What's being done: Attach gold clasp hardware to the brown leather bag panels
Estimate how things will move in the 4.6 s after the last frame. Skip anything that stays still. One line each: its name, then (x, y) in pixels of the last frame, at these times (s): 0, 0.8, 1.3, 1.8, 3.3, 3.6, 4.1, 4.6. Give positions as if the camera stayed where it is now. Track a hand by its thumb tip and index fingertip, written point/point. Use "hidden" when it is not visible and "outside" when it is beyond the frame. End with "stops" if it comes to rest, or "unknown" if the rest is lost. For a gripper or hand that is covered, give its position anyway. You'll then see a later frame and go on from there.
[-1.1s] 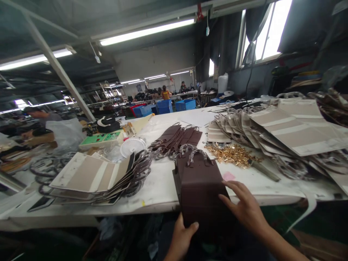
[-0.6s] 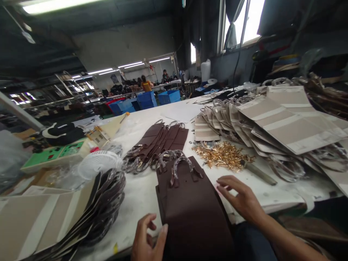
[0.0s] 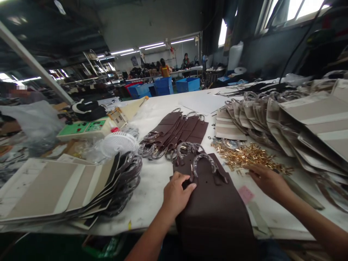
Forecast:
brown leather bag panel with beige backing: (212, 210) (215, 210) (213, 217) (214, 220) (217, 212) (221, 215) (216, 215) (215, 219)
small gold clasp: hidden (229, 176) (194, 184) (192, 185) (193, 185) (193, 185) (193, 186) hidden
left hand: (193, 185)/(191, 180) (182, 174)/(180, 169) (186, 185)/(187, 183) (185, 186)/(188, 187) (189, 179)/(181, 164) (210, 185)/(212, 173) (224, 176)/(223, 176) (246, 178)/(241, 163)
right hand: (249, 173)/(243, 169) (227, 181)/(231, 180) (197, 187)/(197, 184) (193, 188)/(193, 185) (248, 178)/(249, 175) (250, 178)/(250, 179) (241, 186)/(236, 186) (223, 188)/(216, 185)

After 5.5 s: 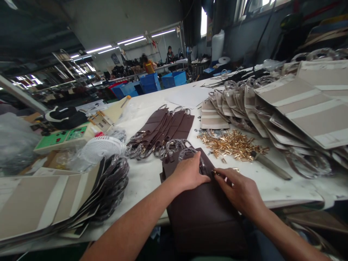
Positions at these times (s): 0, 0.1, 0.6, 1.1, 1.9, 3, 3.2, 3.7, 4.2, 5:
brown leather bag panel with beige backing: (202, 207) (203, 208) (204, 210) (204, 209) (200, 207) (197, 190) (202, 204) stops
small gold clasp: (213, 173) (215, 173) (214, 171) (214, 172) hidden (205, 173) (206, 173) (209, 174) stops
gold clasp fitting: hidden hidden hidden hidden hidden (193, 131) (193, 171) (202, 196) (202, 191) (204, 192)
left hand: (210, 180)/(201, 153) (210, 180)/(202, 150) (209, 173)/(210, 146) (209, 175)/(215, 149) (206, 180)/(214, 157) (196, 194)/(198, 185) (194, 190)/(192, 174) (202, 195)/(202, 190) (202, 192)/(202, 182) (201, 191)/(203, 191)
right hand: (219, 176)/(214, 170) (219, 177)/(215, 172) (218, 177)/(215, 171) (219, 179)/(219, 182) (211, 179)/(216, 181) (195, 136)/(194, 138) (197, 170)/(194, 169) (205, 192)/(204, 192) stops

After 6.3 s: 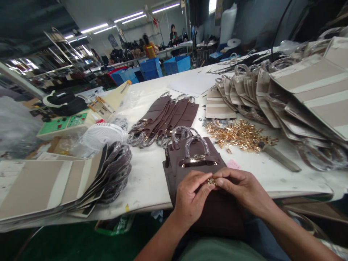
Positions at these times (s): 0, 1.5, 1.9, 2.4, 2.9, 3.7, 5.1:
gold clasp fitting: (212, 182) (185, 173) (176, 168) (179, 180) hidden hidden hidden
left hand: (213, 185)/(215, 176) (187, 170)/(173, 153) (183, 167)/(183, 157) (188, 166)/(181, 155) (183, 155)/(198, 157) (180, 157)/(194, 156) (182, 156)/(195, 155)
right hand: (216, 181)/(215, 184) (187, 170)/(183, 172) (180, 166)/(177, 165) (185, 176)/(180, 173) (215, 160)/(210, 157) (205, 156)/(202, 155) (205, 161)/(199, 159)

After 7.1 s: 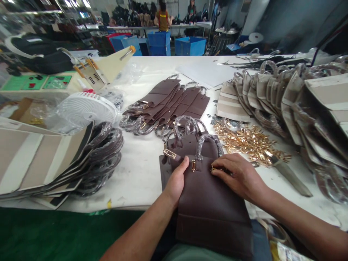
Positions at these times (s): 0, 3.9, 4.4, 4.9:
brown leather bag panel with beige backing: (211, 199) hidden hidden outside
right hand: (212, 170)/(212, 169) (238, 150)/(234, 146) (235, 150)/(233, 150) (243, 149)/(237, 150)

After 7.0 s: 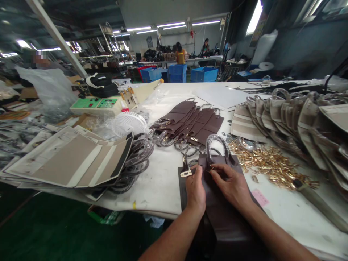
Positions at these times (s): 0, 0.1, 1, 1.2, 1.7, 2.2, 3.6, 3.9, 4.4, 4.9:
brown leather bag panel with beige backing: (233, 209) (232, 209) (234, 213) (235, 213) (239, 219) (218, 204) (211, 196) (211, 196) (210, 198) (207, 200)
small gold clasp: (210, 167) (211, 168) hidden hidden hidden (187, 165) hidden hidden hidden hidden
small gold clasp: hidden hidden hidden hidden hidden (257, 171) hidden hidden (213, 154) (219, 157)
left hand: (199, 166)/(202, 164) (201, 168)/(204, 165) (206, 171)/(210, 168) (208, 173)/(212, 170) (220, 183)/(226, 173) (187, 167)/(186, 166) (217, 158)/(223, 155) (225, 137)/(223, 137) (205, 160)/(200, 152) (208, 163)/(205, 155)
right hand: (212, 171)/(211, 168) (212, 172)/(211, 168) (213, 173)/(210, 170) (215, 176)/(211, 172) (224, 178)/(228, 181) (255, 174)/(255, 172) (205, 172)/(198, 166) (204, 161)/(196, 157) (215, 156)/(212, 150) (221, 160)/(218, 155)

